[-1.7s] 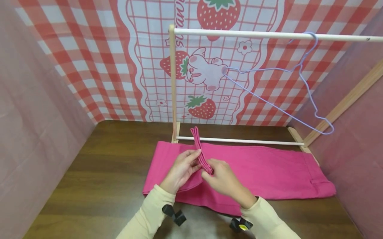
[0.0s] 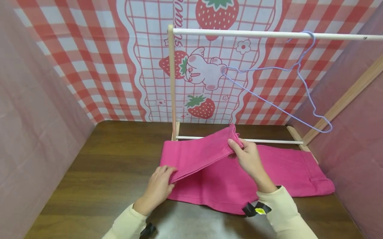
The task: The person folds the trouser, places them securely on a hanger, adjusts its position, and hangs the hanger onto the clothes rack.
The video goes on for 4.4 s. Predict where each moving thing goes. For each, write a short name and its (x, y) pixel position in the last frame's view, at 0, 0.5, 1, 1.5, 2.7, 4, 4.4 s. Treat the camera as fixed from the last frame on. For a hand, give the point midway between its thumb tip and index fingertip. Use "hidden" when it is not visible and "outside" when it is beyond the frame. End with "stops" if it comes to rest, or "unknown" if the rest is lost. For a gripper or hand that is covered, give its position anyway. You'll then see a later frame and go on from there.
pink trousers: (235, 171) (239, 174) (240, 175) (240, 173) (198, 180) (204, 180) (208, 180)
left hand: (179, 176) (172, 180) (173, 179) (171, 178) (119, 163) (139, 176) (143, 179)
right hand: (231, 144) (250, 150) (257, 153) (260, 161) (220, 163) (256, 157) (266, 160)

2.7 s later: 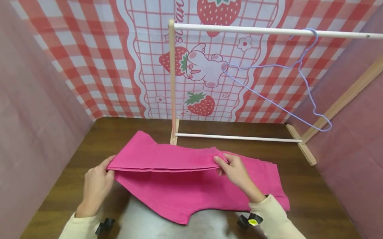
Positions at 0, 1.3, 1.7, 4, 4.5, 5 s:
pink trousers: (197, 178) (203, 178) (208, 178) (217, 180) (215, 184) (215, 184)
left hand: (118, 161) (138, 173) (142, 176) (148, 182) (145, 185) (143, 185)
right hand: (220, 161) (256, 155) (266, 158) (281, 174) (278, 184) (277, 191)

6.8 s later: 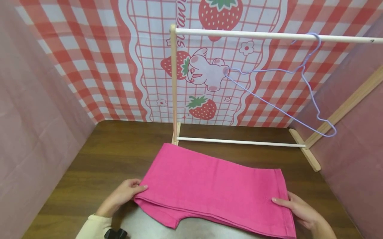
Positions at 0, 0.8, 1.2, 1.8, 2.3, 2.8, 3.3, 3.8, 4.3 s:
pink trousers: (212, 190) (201, 175) (197, 172) (195, 172) (194, 173) (195, 173) (195, 173) (192, 169) (195, 173)
left hand: (150, 186) (141, 180) (137, 186) (136, 185) (135, 189) (135, 186) (138, 177) stops

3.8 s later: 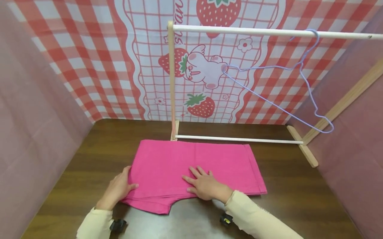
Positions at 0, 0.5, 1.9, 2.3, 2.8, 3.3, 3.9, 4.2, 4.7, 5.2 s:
left hand: (138, 174) (138, 175) (145, 155) (144, 156) (144, 156) (145, 156) (146, 156) (143, 160) (138, 176) (138, 182)
right hand: (189, 182) (217, 182) (229, 176) (179, 170) (164, 166) (200, 160) (237, 158) (249, 160) (254, 169) (250, 169)

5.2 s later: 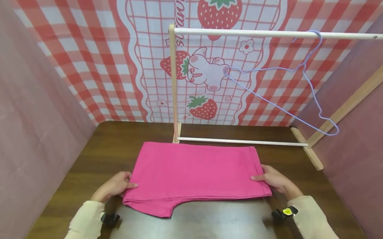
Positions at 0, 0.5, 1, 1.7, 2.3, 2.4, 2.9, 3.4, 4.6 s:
left hand: (140, 184) (145, 180) (142, 188) (142, 189) (142, 189) (142, 189) (143, 173) (147, 163) (147, 163)
right hand: (253, 172) (259, 165) (259, 175) (260, 181) (261, 181) (261, 181) (261, 182) (261, 182) (268, 163)

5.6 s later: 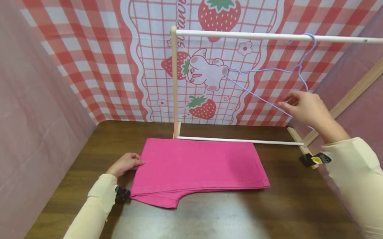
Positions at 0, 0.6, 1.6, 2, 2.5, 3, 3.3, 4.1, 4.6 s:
lavender wire hanger: (288, 92) (288, 92) (286, 91) (286, 91) (286, 91) (285, 90) (285, 90) (284, 85) (279, 83)
right hand: (283, 103) (302, 70) (289, 72) (291, 72) (292, 74) (290, 73) (289, 74) (289, 67) (285, 64)

